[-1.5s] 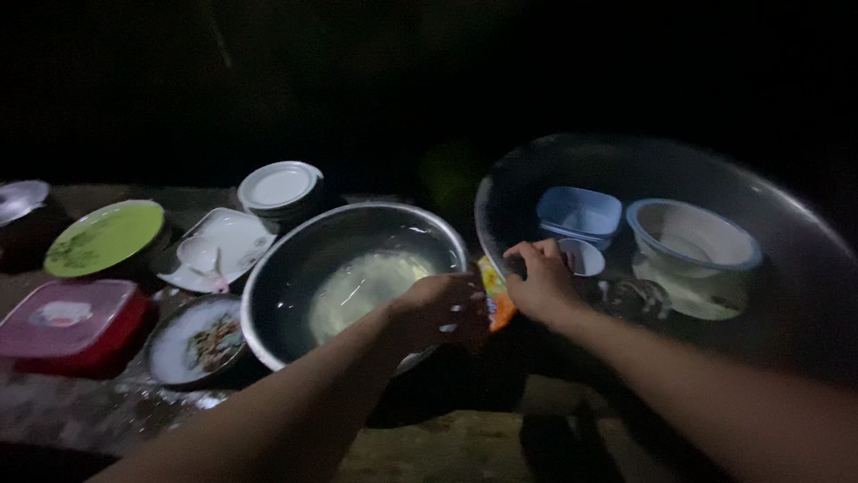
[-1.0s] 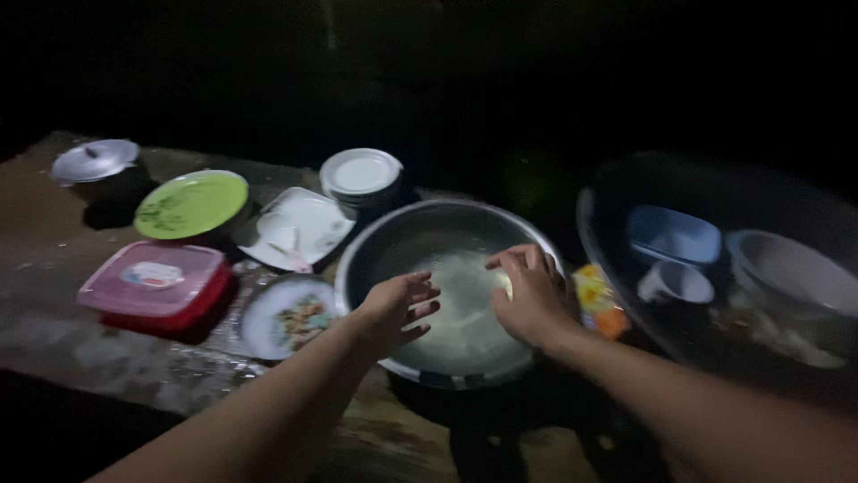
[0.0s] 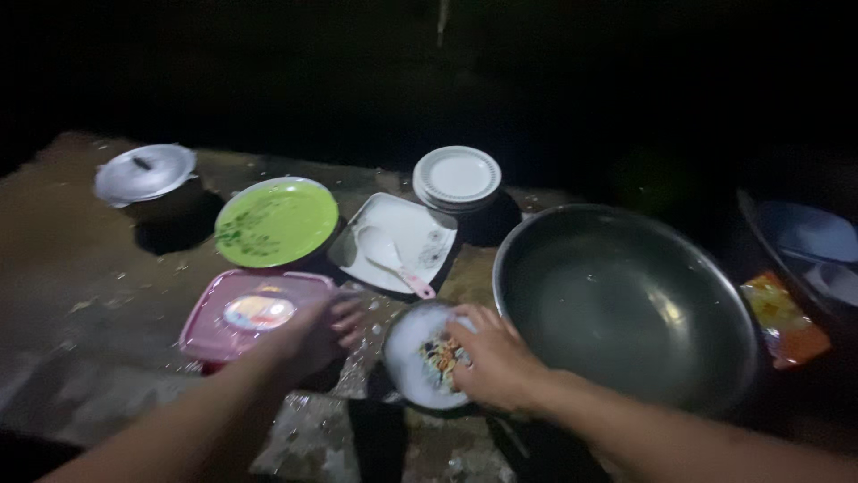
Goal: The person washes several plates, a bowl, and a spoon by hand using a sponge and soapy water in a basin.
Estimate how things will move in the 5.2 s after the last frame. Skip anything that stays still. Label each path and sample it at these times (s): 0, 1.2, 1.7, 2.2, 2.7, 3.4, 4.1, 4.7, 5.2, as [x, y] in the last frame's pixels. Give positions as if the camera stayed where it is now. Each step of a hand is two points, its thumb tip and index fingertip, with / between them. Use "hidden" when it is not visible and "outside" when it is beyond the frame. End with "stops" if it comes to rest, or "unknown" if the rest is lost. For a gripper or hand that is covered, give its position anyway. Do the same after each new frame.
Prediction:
green plastic plate: [276, 221] [243, 250] [312, 280] [321, 312] [342, 358] [458, 371] [444, 368] [459, 400] [413, 322]
multicolored soapy sponge: [444, 358] [402, 361] [426, 371] [427, 374] [452, 339] [367, 360] [350, 349] [384, 317] [427, 236]
left hand: [351, 289]/[364, 291] [268, 267]/[276, 271] [294, 301]/[314, 296] [302, 327]/[317, 317] [315, 359]/[335, 347] [343, 339]/[409, 345] [340, 328]/[397, 336] [347, 325]/[407, 345] [322, 304]/[348, 322]
right hand: [461, 375]/[447, 332] [422, 400]/[416, 377] [412, 407]/[437, 386] [412, 342]/[407, 354] [428, 303]/[425, 315] [379, 396]/[383, 344] [366, 385]/[369, 331] [388, 345]/[407, 302] [411, 281]/[423, 250]

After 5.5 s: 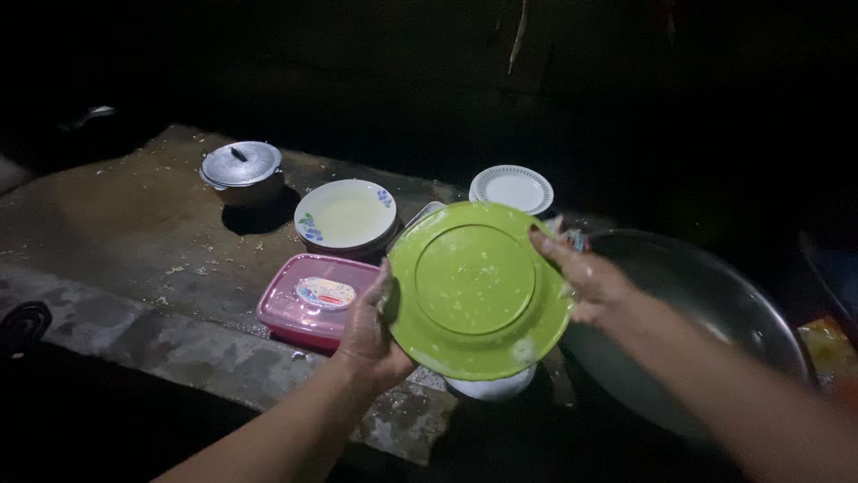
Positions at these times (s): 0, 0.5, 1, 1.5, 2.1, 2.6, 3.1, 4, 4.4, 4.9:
green plastic plate: [476, 288] [433, 286] [504, 322] [449, 264] [482, 281] [521, 271] [567, 298] [578, 258] [587, 283] [588, 266]
multicolored soapy sponge: [566, 237] [486, 291] [431, 228] [482, 276] [495, 226] [460, 274] [505, 229] [490, 244] [528, 211] [495, 257]
left hand: [382, 257]/[431, 268] [356, 252]/[420, 247] [427, 252]/[473, 266] [389, 216]/[453, 223] [415, 230]/[459, 238] [417, 228]/[483, 229] [465, 238]/[522, 240] [444, 220]/[506, 224] [479, 236]/[524, 231] [466, 223]/[522, 228]
right hand: [533, 235]/[526, 251] [474, 322]/[482, 295] [445, 242]/[445, 264] [482, 302]/[485, 271] [502, 233]/[500, 223] [482, 310]/[474, 279] [519, 228]/[501, 223] [506, 280]/[494, 239] [540, 236]/[529, 214] [519, 295]/[501, 263]

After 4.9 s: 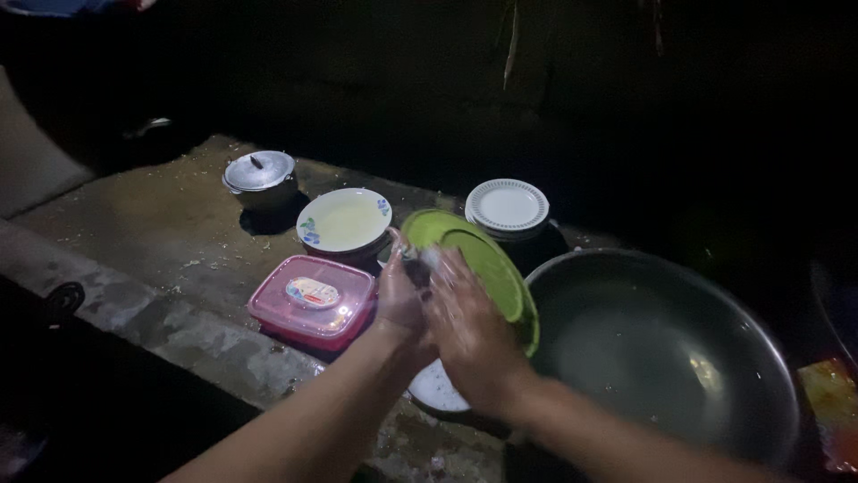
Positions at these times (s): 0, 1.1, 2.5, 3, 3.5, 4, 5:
green plastic plate: [480, 275] [596, 267] [635, 369] stops
multicolored soapy sponge: [422, 263] [647, 216] [464, 306] [430, 326] [428, 332] stops
left hand: [393, 228]/[458, 237] [432, 300]/[451, 309] [357, 298]/[372, 300] [336, 282]/[352, 287] [337, 248]/[346, 255] [334, 237]/[341, 251] [327, 232]/[328, 250]
right hand: [435, 301]/[435, 270] [614, 221]/[630, 219] [455, 324]/[467, 313] [419, 341]/[431, 326] [421, 349]/[435, 338] [421, 356]/[433, 344] [422, 357]/[433, 341]

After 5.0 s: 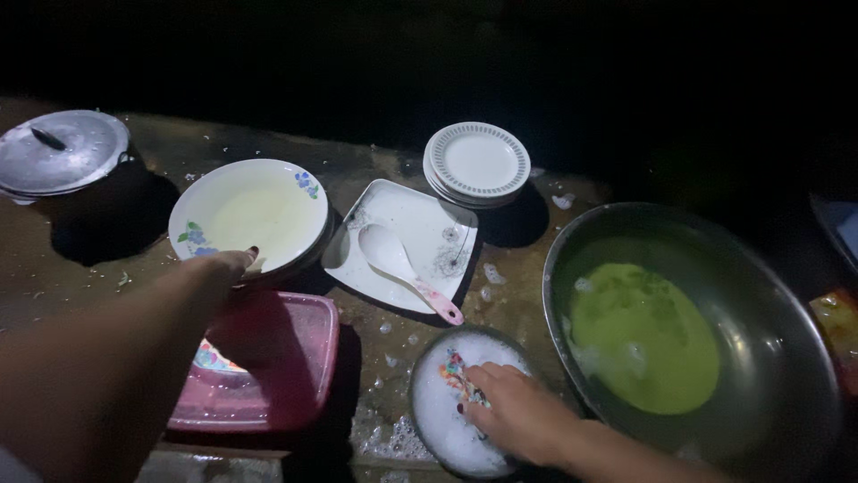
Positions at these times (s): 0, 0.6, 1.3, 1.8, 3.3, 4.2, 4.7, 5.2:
white bowl with blue flowers: [248, 216] [247, 212] [246, 211] [246, 211] [253, 209] [279, 212] [304, 263] [285, 321]
left hand: [246, 246]/[254, 271] [238, 238]/[240, 261] [229, 242]/[224, 261] [225, 247]/[217, 263] [225, 232]/[229, 234] [260, 249]/[261, 257] [269, 307]/[275, 304] [254, 370]/[255, 358]
right hand: [467, 410]/[466, 378] [462, 410]/[463, 378] [461, 406]/[460, 376] [468, 402]/[464, 374] [466, 405]/[462, 377] [468, 408]/[462, 377] [469, 420]/[462, 367] [477, 435]/[468, 382]

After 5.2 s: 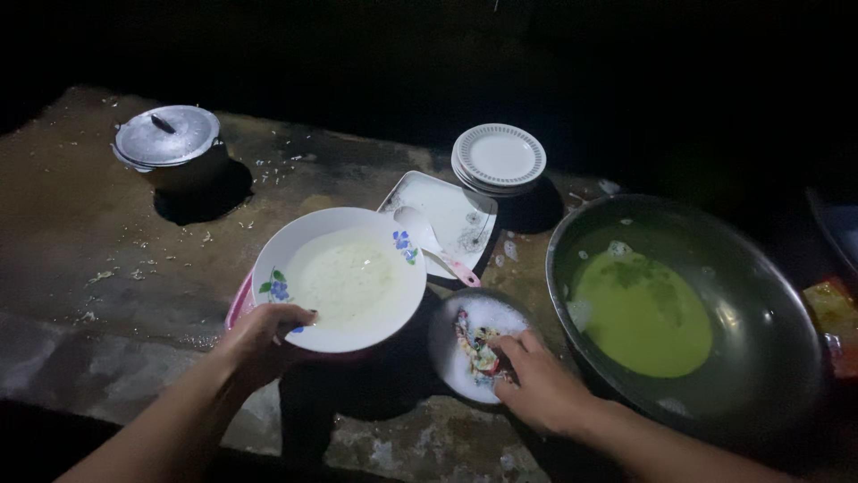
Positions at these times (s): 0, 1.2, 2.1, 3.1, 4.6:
multicolored soapy sponge: [479, 349] [481, 348] [514, 363] [536, 364] [543, 334]
white bowl with blue flowers: [339, 279] [343, 278] [335, 282] [337, 275] [406, 237]
left hand: [314, 315]/[312, 312] [311, 312]/[290, 319] [293, 290]/[216, 272] [327, 336]/[307, 344] [378, 263]/[336, 211]
right hand: [500, 388]/[493, 345] [498, 375]/[479, 327] [528, 403]/[516, 358] [557, 405]/[544, 364] [524, 306]/[520, 316]

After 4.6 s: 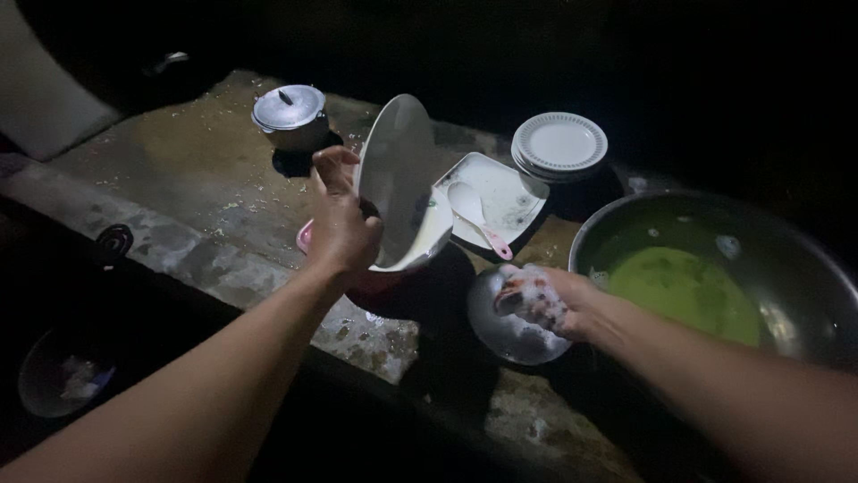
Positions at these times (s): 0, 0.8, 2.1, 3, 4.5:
multicolored soapy sponge: [528, 298] [510, 255] [491, 332] [592, 245] [504, 342]
white bowl with blue flowers: [397, 181] [477, 286] [550, 302] [551, 291] [546, 307]
left hand: [375, 198]/[344, 152] [393, 241]/[430, 256] [451, 250]/[488, 269] [453, 223]/[511, 245] [450, 253]/[505, 281]
right hand: [516, 271]/[510, 278] [522, 208]/[504, 223] [489, 346]/[477, 306] [586, 196]/[577, 242] [506, 370]/[485, 331]

